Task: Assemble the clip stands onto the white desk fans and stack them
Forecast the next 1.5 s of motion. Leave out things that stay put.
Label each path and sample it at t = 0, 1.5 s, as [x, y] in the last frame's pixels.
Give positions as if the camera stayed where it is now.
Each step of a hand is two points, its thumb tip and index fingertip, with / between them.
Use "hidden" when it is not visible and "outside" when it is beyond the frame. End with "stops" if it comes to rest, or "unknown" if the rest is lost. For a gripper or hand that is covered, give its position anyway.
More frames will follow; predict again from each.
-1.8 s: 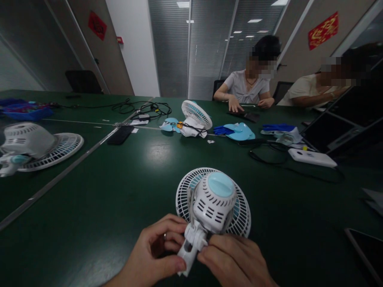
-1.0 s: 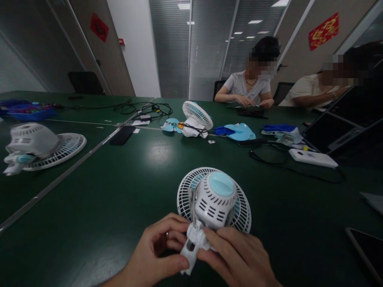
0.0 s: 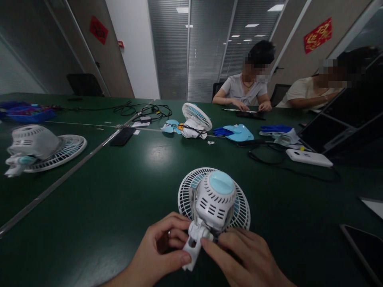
right hand: [219, 251]/[203, 239] [216, 249]/[211, 233]

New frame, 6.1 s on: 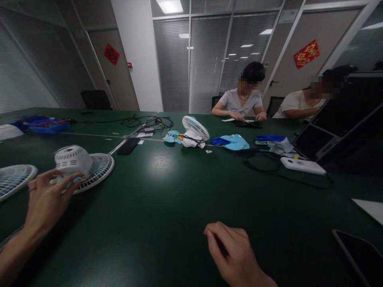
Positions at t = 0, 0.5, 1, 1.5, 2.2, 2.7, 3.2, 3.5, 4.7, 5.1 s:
white desk fan without motor cap: [80, 167] [79, 166] [78, 166] [80, 167] [83, 153] [188, 191] [206, 202] stops
white plastic stand bracket: hidden hidden hidden [97, 190] [97, 190] [97, 190] [112, 187] [120, 185] [190, 256] [202, 260]
light blue knob screw: hidden hidden hidden hidden hidden hidden hidden hidden [176, 242] [185, 243]
right hand: [212, 233]/[206, 240] [210, 234]/[204, 239] [209, 233]/[204, 240] [207, 234]/[203, 241] [207, 233]/[202, 240] [215, 232]/[217, 203] [219, 219]/[226, 194] [222, 220]/[228, 197] [200, 269]/[192, 262] [210, 270]/[201, 266]

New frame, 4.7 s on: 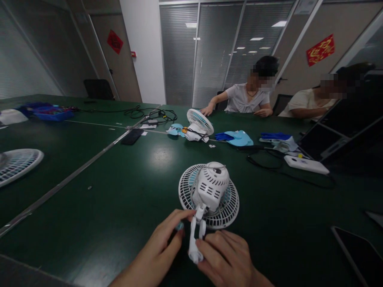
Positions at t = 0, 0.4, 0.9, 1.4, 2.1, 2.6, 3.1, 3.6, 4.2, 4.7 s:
white plastic stand bracket: [196, 239] [207, 244] [224, 245] [221, 232] [222, 230] [222, 229] [223, 226] [220, 224] [216, 223] [216, 225]
light blue knob screw: [180, 227] [189, 229] [194, 220] [195, 218] [229, 232] [245, 235] [241, 223] [236, 222] [229, 224] [228, 224]
left hand: [184, 231]/[196, 215] [195, 234]/[207, 215] [195, 230]/[212, 214] [198, 228]/[209, 209] [223, 239]/[244, 211] [222, 268]/[211, 218] [220, 258]/[214, 212] [215, 251]/[211, 210] [209, 250]/[210, 216] [207, 252]/[211, 217]
right hand: [203, 252]/[196, 246] [212, 254]/[204, 250] [226, 263]/[224, 254] [226, 246]/[222, 241] [237, 253]/[236, 230] [244, 241]/[239, 227] [236, 226]/[234, 220] [232, 227]/[228, 219] [227, 226]/[228, 236] [224, 227]/[226, 236]

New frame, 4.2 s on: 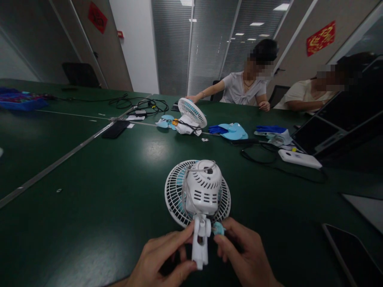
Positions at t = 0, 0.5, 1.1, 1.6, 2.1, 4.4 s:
white plastic stand bracket: [200, 242] [201, 243] [193, 237] stops
light blue knob screw: [218, 230] [216, 231] [206, 229] [205, 229] [204, 229] [207, 230]
small metal nut: [59, 191] [59, 191] [59, 191] [59, 191] hidden [187, 224]
left hand: [192, 268]/[196, 226] [190, 266]/[196, 227] [163, 243]/[175, 216] [54, 176]/[55, 170] unknown
right hand: [216, 232]/[216, 243] [212, 236]/[215, 244] [208, 234]/[204, 234] [205, 233]/[202, 234] [206, 235]/[203, 235] [210, 235]/[207, 238]

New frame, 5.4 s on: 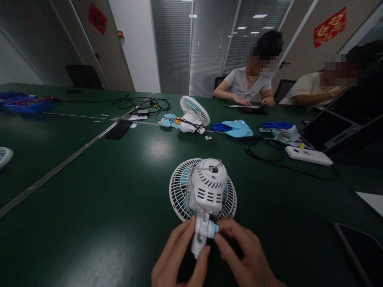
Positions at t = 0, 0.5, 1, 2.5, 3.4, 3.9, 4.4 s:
light blue knob screw: [214, 229] [215, 231] [214, 231] [211, 232] [208, 233] stops
right hand: [217, 237]/[214, 235] [221, 230]/[217, 229] [221, 238]/[215, 227] [218, 239]/[213, 228] [221, 240]/[209, 230] [218, 239]/[206, 230] [216, 240]/[205, 227]

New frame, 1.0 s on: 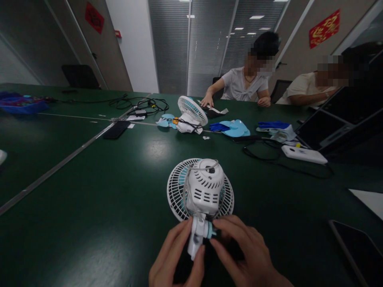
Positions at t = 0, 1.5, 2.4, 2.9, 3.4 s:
light blue knob screw: [211, 230] [208, 231] [205, 233] stops
left hand: [193, 247]/[194, 223] [189, 246]/[191, 225] stops
right hand: [218, 237]/[212, 227] [215, 238]/[209, 227] [217, 239]/[206, 229] [215, 239]/[203, 230] [213, 240]/[202, 226]

